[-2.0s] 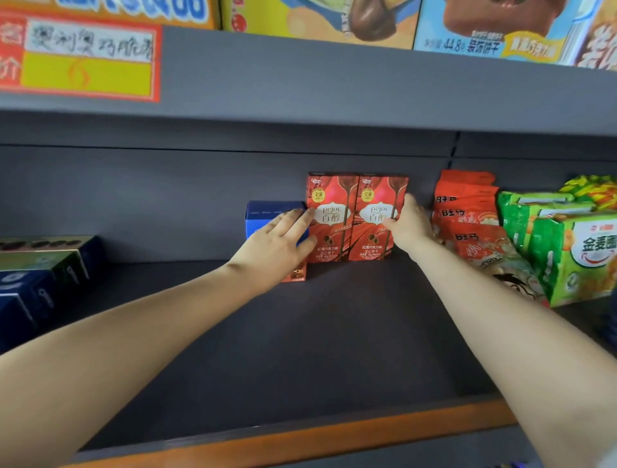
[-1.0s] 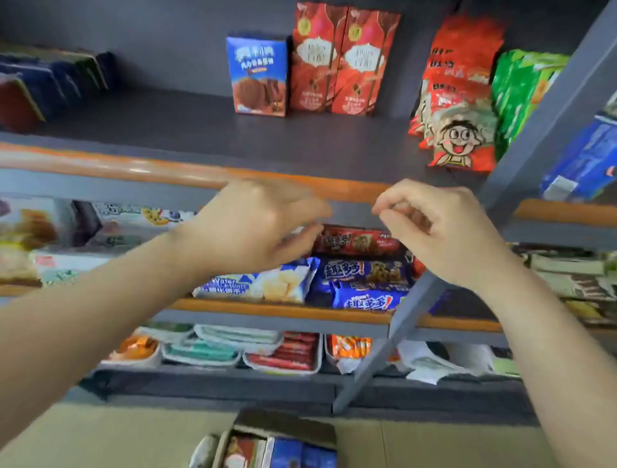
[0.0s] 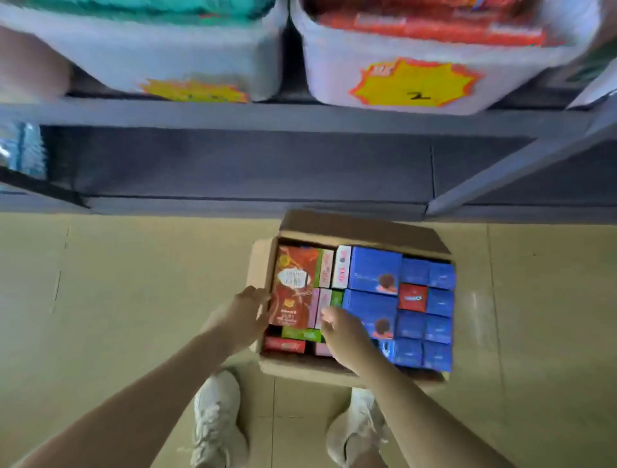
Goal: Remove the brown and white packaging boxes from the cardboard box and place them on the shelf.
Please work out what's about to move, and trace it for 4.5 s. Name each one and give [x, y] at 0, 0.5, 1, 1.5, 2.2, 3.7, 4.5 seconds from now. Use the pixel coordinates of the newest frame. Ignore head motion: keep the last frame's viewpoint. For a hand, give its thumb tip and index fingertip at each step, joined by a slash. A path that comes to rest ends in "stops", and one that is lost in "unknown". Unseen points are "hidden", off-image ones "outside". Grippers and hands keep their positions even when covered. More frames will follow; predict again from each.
brown Pejoy box: [294, 286] [275, 283] [278, 284] [263, 279] [249, 285] hidden hidden
left hand: [266, 306]/[270, 293] [243, 300]/[249, 282] [252, 296]/[256, 281] [253, 296]/[253, 284] [260, 293]/[253, 286] unknown
right hand: [324, 316]/[322, 313] [293, 295]/[312, 287] [297, 301]/[310, 294] [288, 300]/[290, 292] [333, 289]/[337, 242] unknown

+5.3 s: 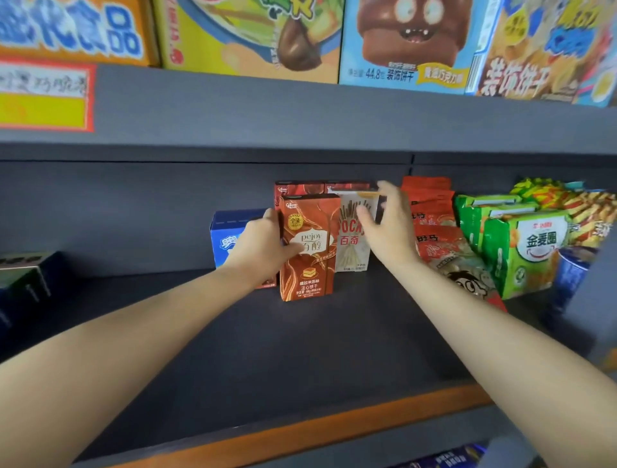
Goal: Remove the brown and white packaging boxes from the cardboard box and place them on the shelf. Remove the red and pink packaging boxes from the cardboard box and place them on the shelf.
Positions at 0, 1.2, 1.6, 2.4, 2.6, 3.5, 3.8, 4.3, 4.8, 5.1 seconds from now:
brown Pejoy box: [308, 247] [301, 232] [301, 240] stops
white Pocky box: [352, 230] [349, 235] [347, 230] [350, 210] stops
left hand: [304, 240]/[284, 222] [247, 246]/[266, 211] [249, 250]/[263, 214] [331, 466]/[327, 426] outside outside outside outside outside outside
right hand: [359, 205]/[377, 182] [322, 217]/[327, 192] [337, 240]/[355, 224] [431, 453]/[412, 440] outside outside outside outside outside outside

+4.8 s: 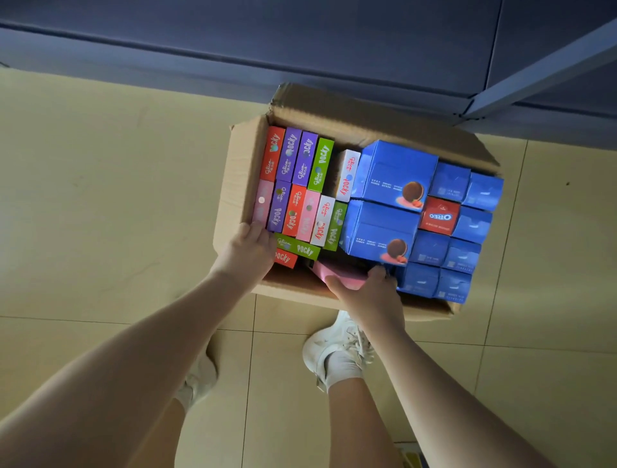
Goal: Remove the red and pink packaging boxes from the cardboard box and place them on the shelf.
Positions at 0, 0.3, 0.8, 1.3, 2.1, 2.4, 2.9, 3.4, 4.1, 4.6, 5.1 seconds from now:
red Pocky box: [281, 258] [286, 261] [266, 156] hidden hidden hidden hidden hidden hidden hidden hidden
left hand: [254, 265]/[254, 256] [252, 278]/[259, 256] unknown

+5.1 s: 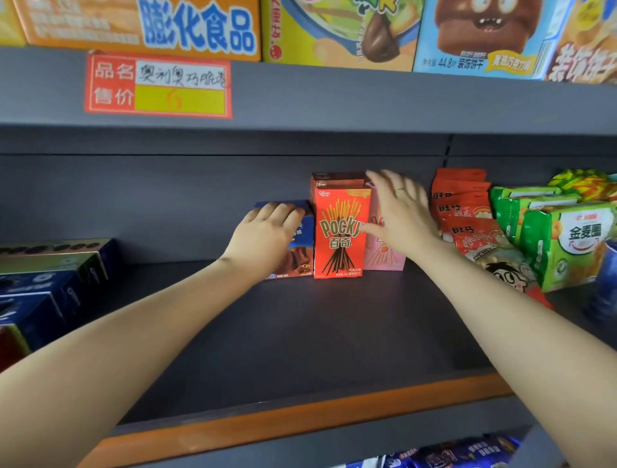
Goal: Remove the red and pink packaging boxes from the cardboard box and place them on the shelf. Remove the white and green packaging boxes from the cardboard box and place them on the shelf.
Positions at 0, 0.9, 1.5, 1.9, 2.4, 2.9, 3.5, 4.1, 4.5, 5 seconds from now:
red Pocky box: [341, 233] [343, 233] [338, 228] [339, 229] [335, 218] stops
pink Pocky box: [385, 241] [389, 227] [387, 226] [386, 226] [377, 222] stops
left hand: [268, 255]/[287, 220] [319, 254]/[345, 205] [332, 240]/[356, 202] [340, 247]/[361, 206] [431, 375]/[408, 345] outside outside outside outside outside
right hand: [359, 224]/[372, 168] [376, 225]/[422, 181] [400, 225]/[410, 207] [402, 217]/[435, 192] [501, 355]/[488, 349] outside outside outside outside outside

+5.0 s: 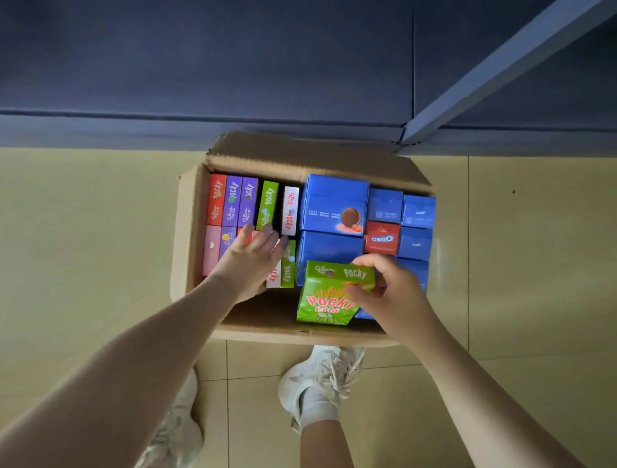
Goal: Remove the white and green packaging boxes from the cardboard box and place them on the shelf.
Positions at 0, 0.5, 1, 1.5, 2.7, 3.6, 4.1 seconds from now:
green Pocky box: [335, 292] [363, 283] hidden hidden hidden hidden hidden
left hand: [251, 290]/[270, 242] [272, 302]/[288, 230] unknown
right hand: [345, 285]/[346, 270] [373, 285]/[380, 254] unknown

